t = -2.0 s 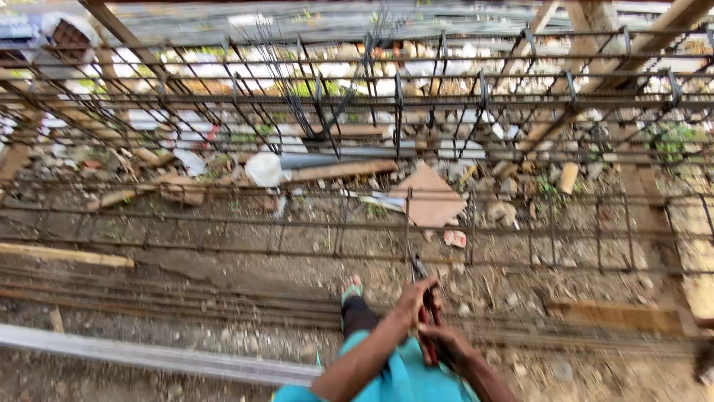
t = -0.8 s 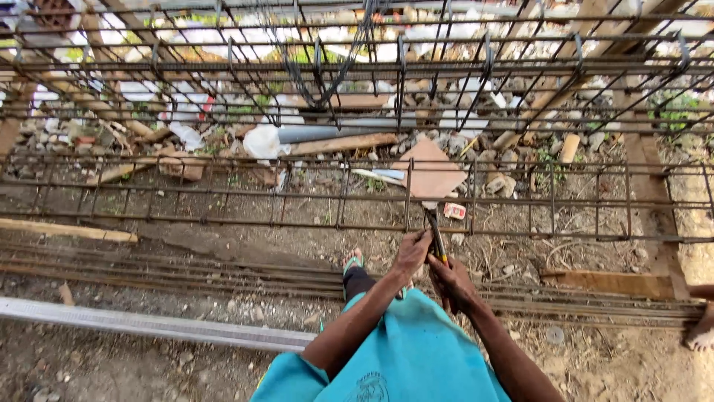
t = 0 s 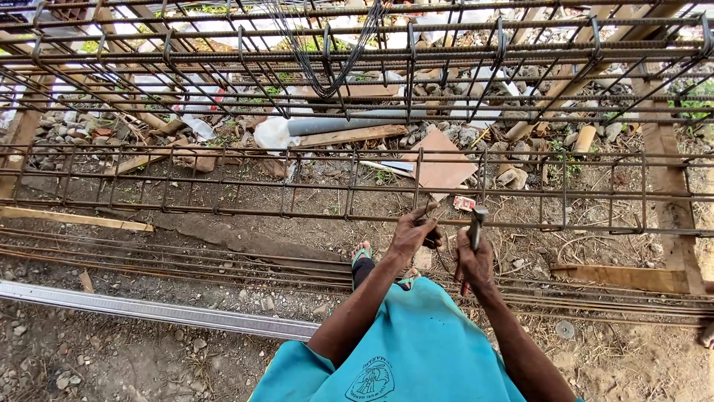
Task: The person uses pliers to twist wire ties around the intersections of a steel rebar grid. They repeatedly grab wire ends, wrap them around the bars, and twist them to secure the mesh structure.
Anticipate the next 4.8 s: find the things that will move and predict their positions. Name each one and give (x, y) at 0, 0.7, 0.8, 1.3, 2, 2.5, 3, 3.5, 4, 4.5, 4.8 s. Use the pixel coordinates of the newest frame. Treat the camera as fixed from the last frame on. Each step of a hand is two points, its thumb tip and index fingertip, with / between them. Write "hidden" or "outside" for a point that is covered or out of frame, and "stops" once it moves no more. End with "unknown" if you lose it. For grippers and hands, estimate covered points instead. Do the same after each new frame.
red-handled pliers: (472, 246) (444, 236) (442, 236) (451, 236) (457, 233) (451, 242) (459, 237) (470, 253) (457, 246) (437, 231) (436, 228)
thin piece of tie wire: (440, 255) (422, 216) (421, 215) (425, 208) (428, 208) (411, 211) (427, 213) (439, 225) (427, 199) (421, 189) (419, 188)
left hand: (435, 219)/(436, 206) (427, 197)/(431, 190) (423, 192)/(428, 188) (415, 178)/(421, 186) (405, 173)/(416, 173) (392, 165)/(397, 169) (412, 185)/(418, 186) (412, 208)/(414, 213) (421, 178)/(417, 182) (425, 171)/(421, 176) (422, 173)/(413, 171)
right hand: (462, 232)/(459, 239) (428, 239)/(429, 242) (429, 237)/(432, 244) (437, 233)/(433, 232) (440, 230)/(437, 227) (431, 237)/(428, 239) (439, 231)/(437, 234) (460, 252)/(459, 254) (445, 236)/(438, 230) (429, 217)/(424, 213) (427, 213)/(423, 210)

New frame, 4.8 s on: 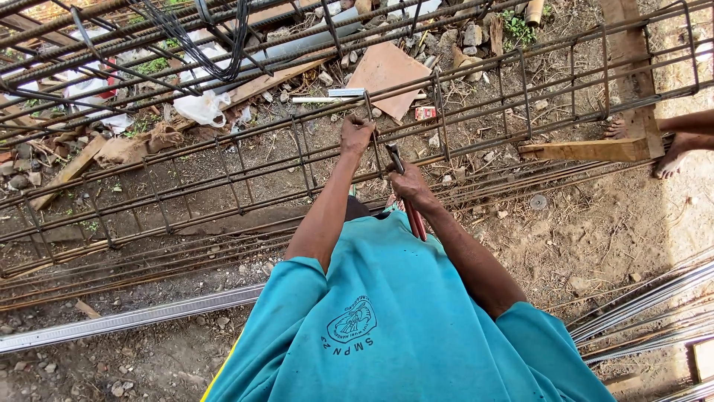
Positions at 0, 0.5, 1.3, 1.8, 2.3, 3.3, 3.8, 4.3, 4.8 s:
red-handled pliers: (405, 188) (398, 177) (400, 160) (396, 150) (397, 148) (396, 157) (400, 154) (393, 140) (403, 148)
left hand: (374, 124)/(364, 123) (377, 123)/(375, 122) (376, 153)/(379, 150) (364, 162)/(373, 163) (372, 153)/(369, 147) (369, 130)/(368, 129) (370, 139)/(360, 125) (372, 151)/(358, 128) (374, 147)/(367, 132)
right hand: (392, 175)/(386, 171) (387, 165)/(382, 156) (388, 148)/(389, 146) (384, 145)/(384, 146) (384, 143)/(385, 144) (383, 143)/(382, 145) (386, 143)/(387, 145) (373, 142)/(375, 145) (391, 157)/(393, 159)

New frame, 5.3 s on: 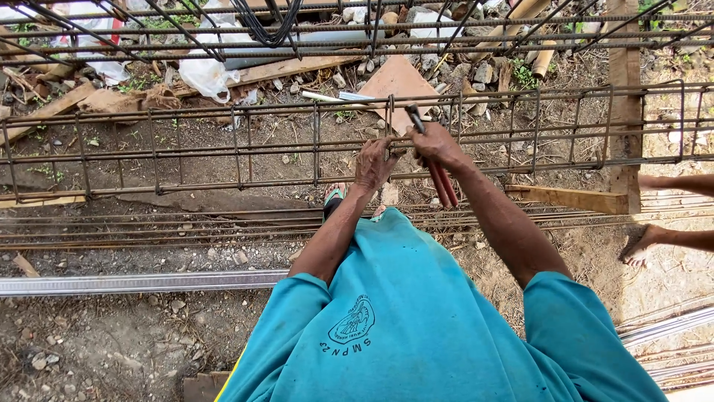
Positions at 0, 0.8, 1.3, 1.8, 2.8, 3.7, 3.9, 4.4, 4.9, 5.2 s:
red-handled pliers: (431, 154) (442, 128) (441, 127) (439, 168) (435, 150) (429, 188) (436, 182) (438, 157) stops
thin piece of tie wire: (396, 141) (392, 147) (394, 142) (482, 244) hidden hidden hidden hidden (464, 196) (539, 228)
left hand: (397, 154)/(395, 139) (385, 152)/(385, 149) (403, 152)/(401, 148) (440, 161)/(425, 152) (430, 161)/(435, 133) (435, 179)/(438, 166) (439, 174)/(438, 165) (439, 168)/(445, 142) (434, 173)/(447, 147) (436, 158)/(443, 136)
right hand: (407, 131)/(412, 142) (444, 140)/(442, 136) (435, 141)/(436, 134) (418, 172)/(427, 176) (452, 162)/(461, 165) (438, 191)/(437, 201) (440, 177)/(440, 193) (448, 148)/(456, 167) (461, 170)/(451, 144) (457, 170)/(469, 168)

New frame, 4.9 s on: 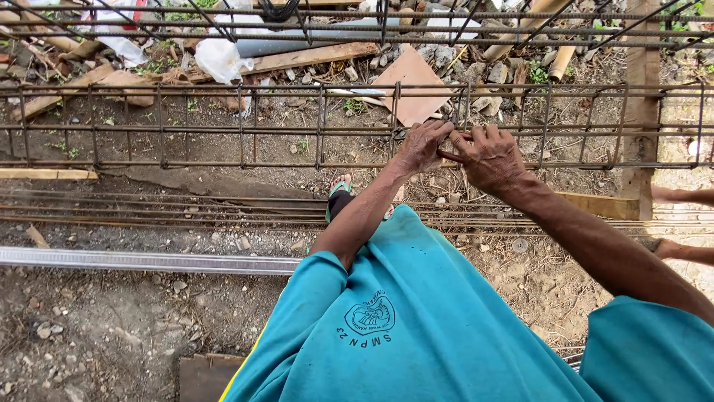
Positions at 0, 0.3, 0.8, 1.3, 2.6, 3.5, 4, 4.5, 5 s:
red-handled pliers: (444, 145) (443, 141) (448, 140) (451, 135) (448, 221) (461, 248) (465, 194) (460, 164) (403, 206)
thin piece of tie wire: (465, 184) (541, 221) hidden hidden hidden (515, 299) (440, 238) (411, 215) (385, 219)
left hand: (438, 162)/(452, 135) (441, 147)/(449, 123) (438, 152)/(446, 132) (466, 136)/(453, 125) (437, 221)/(441, 217) (457, 253)/(443, 244) (419, 232)/(420, 232) (401, 219)/(403, 216) (385, 226)/(386, 225)
right hand: (465, 157)/(456, 130) (460, 158)/(473, 157) (451, 168)/(473, 135) (468, 141)/(480, 120) (469, 241)/(472, 226) (472, 260)/(480, 264) (460, 215)/(465, 218) (443, 179)/(448, 166) (386, 206)/(392, 203)

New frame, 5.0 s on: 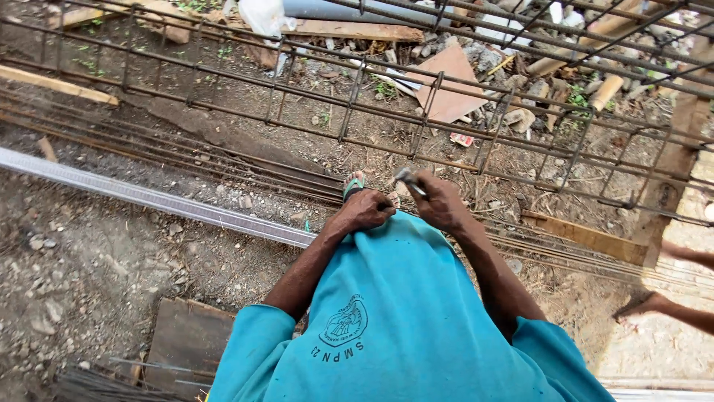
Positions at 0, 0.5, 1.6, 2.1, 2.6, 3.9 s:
red-handled pliers: (422, 193) (389, 204) (470, 142) (452, 124) (450, 107) (450, 100)
thin piece of tie wire: (397, 203) (365, 197) (448, 113) (439, 94) (444, 86) (445, 66)
left hand: (396, 210)/(396, 210) (364, 206)/(367, 208) (437, 104)/(439, 102) (432, 77)/(437, 72) (440, 74)/(439, 71) (449, 42)/(452, 43)
right hand: (405, 189)/(411, 188) (383, 208)/(377, 205) (462, 122)/(462, 121) (450, 105)/(451, 105) (445, 84)/(447, 86) (443, 82)/(442, 81)

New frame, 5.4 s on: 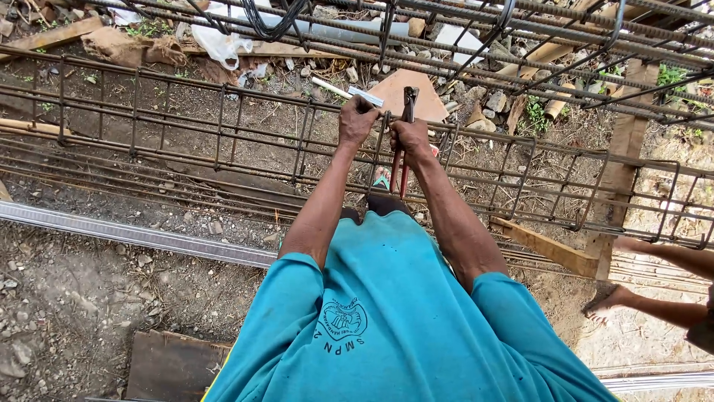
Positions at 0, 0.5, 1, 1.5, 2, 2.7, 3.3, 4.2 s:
red-handled pliers: (404, 140) (408, 134) (413, 127) stops
left hand: (377, 110)/(374, 108) (378, 126)/(372, 117) (383, 130)/(381, 122) (372, 124)/(373, 127) (377, 121)/(372, 123) (382, 123)/(384, 124) (380, 110)/(371, 122) (382, 113)/(372, 119)

